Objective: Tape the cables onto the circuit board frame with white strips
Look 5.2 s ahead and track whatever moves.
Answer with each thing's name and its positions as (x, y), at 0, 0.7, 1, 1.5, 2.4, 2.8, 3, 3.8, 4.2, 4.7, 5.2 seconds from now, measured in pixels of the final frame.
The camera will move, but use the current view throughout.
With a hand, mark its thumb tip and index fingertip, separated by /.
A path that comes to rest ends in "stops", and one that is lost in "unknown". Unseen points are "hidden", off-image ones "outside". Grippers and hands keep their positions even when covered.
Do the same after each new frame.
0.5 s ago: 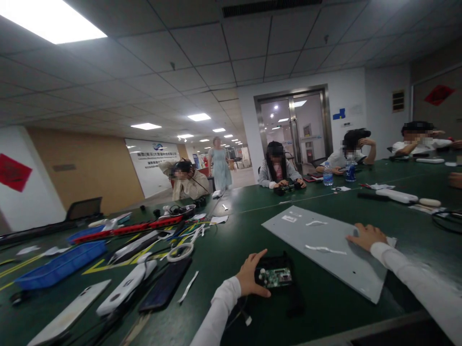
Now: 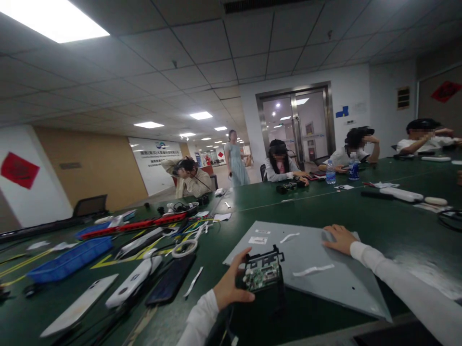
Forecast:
grey metal panel: (307, 264) (296, 283) (284, 285) (281, 282) stops
circuit board in black frame: (263, 273) (261, 277) (275, 281) (285, 268) (293, 277) (296, 273) stops
white tape strip: (314, 270) (314, 270) (314, 270) (307, 287) (334, 236) (313, 233) (300, 233) (276, 245) (276, 249) (275, 251) (276, 241)
left hand: (252, 301)/(249, 249) (253, 304)/(248, 252) (265, 311)/(258, 253) (279, 291)/(268, 244) (288, 303)/(279, 251) (292, 299)/(284, 249) (290, 293)/(280, 247) (271, 253)/(271, 250) (270, 257)/(270, 258) (268, 257)/(271, 261) (269, 254)/(269, 254)
right hand: (325, 243)/(324, 230) (336, 331)/(313, 279) (336, 340)/(313, 282) (321, 291)/(310, 279) (335, 243)/(333, 243) (315, 234)/(310, 225) (302, 233)/(299, 227) (284, 234)/(284, 232) (285, 242)/(284, 239) (284, 246)/(283, 242) (283, 240)/(281, 237)

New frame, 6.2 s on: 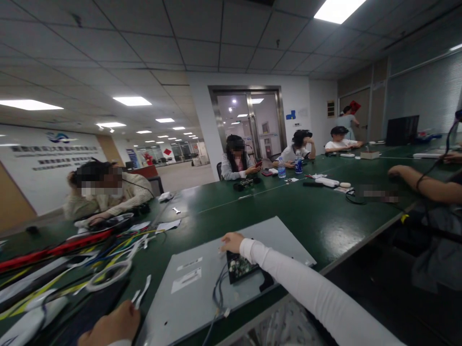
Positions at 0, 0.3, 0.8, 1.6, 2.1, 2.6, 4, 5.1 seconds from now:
white tape strip: (136, 297) (135, 300) outside stops
white tape strip: (223, 252) (225, 238) (206, 245) (135, 318) (143, 302) (149, 301) (149, 313) (149, 313)
left hand: (137, 306)/(135, 313) (137, 310)/(134, 311) (179, 268)/(182, 264) (127, 318)/(130, 310) (138, 316)/(139, 316) (143, 321)/(147, 308) unknown
right hand: (219, 252)/(221, 243) (226, 236)/(226, 233) (219, 257)/(211, 236) (263, 251)/(253, 239) (267, 251)/(260, 242) stops

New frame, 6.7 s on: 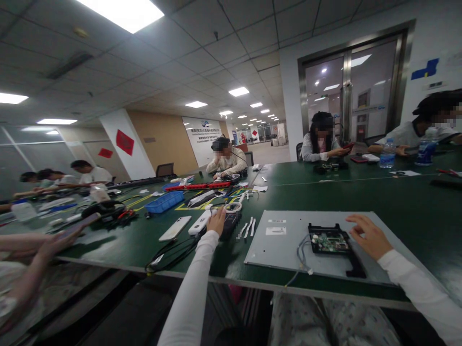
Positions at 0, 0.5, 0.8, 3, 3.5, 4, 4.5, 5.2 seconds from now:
left hand: (224, 213)/(225, 207) (233, 224)/(223, 217) (238, 222)/(226, 217) (224, 215)/(219, 218) (219, 213)/(218, 216) (233, 216)/(233, 219) (263, 225)/(262, 220) (258, 227)/(259, 222)
right hand: (354, 231)/(347, 221) (354, 231)/(347, 222) (354, 231)/(347, 222) (354, 231)/(347, 221) (354, 232)/(347, 222) (354, 232)/(346, 223) (354, 233)/(347, 223) (355, 227)/(362, 226)

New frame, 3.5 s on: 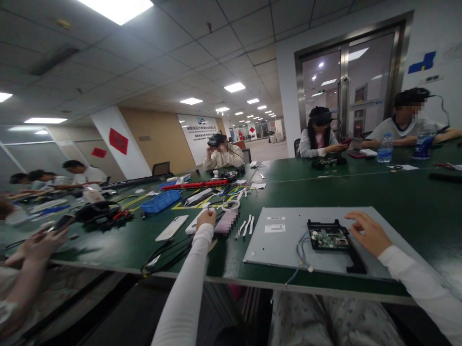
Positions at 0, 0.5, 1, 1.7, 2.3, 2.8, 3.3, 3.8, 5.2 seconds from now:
white tape strip: (252, 225) (252, 225) (252, 222) (251, 217) (253, 217) (255, 213) (275, 201) (312, 205) (332, 196)
left hand: (216, 212)/(215, 215) (231, 215)/(230, 219) (261, 223)/(260, 218) (256, 226)/(257, 220) (253, 225)/(258, 220) (252, 224)/(258, 218) (272, 210)/(275, 197) (301, 216)/(310, 204) (319, 251)/(315, 211)
right hand: (354, 228)/(346, 219) (353, 229)/(346, 220) (354, 229)/(346, 220) (354, 223)/(361, 222) (351, 221)/(356, 220) (352, 222)/(355, 220) (348, 217)/(345, 210) (324, 215)/(322, 204) (349, 204)/(348, 199)

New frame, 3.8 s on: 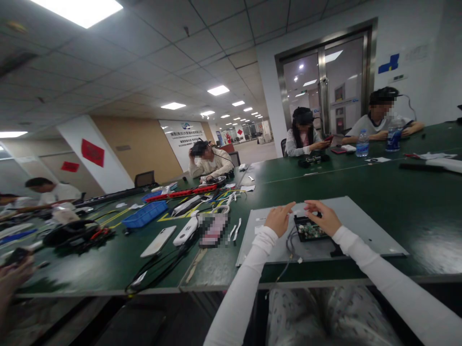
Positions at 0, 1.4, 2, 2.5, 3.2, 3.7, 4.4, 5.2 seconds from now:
circuit board in black frame: (313, 229) (313, 229) (301, 222) stops
white tape strip: (297, 205) (316, 195) (313, 196) (314, 200) (315, 222) (318, 226) (318, 231) (317, 232)
left hand: (288, 217)/(295, 204) (307, 248)/(301, 210) (298, 236)/(293, 204) unknown
right hand: (308, 214)/(306, 203) (331, 201)/(330, 196) (329, 201)/(328, 197) (331, 202)/(329, 197) (330, 210)/(326, 207) (331, 217)/(327, 216) (332, 220)/(327, 218) (326, 226)/(325, 221)

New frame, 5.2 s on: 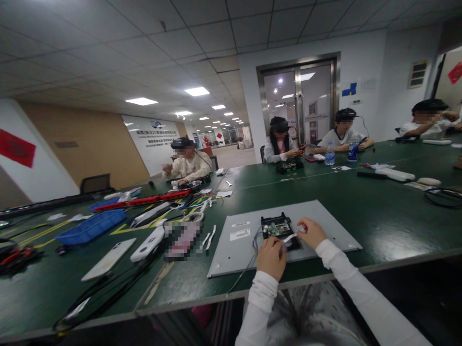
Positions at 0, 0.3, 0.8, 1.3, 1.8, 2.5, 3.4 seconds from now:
left hand: (283, 250)/(286, 245) (283, 251)/(286, 245) (283, 251)/(286, 245) (285, 251)/(287, 246) (287, 250)/(288, 244) (280, 249)/(281, 244) (214, 241)/(210, 236)

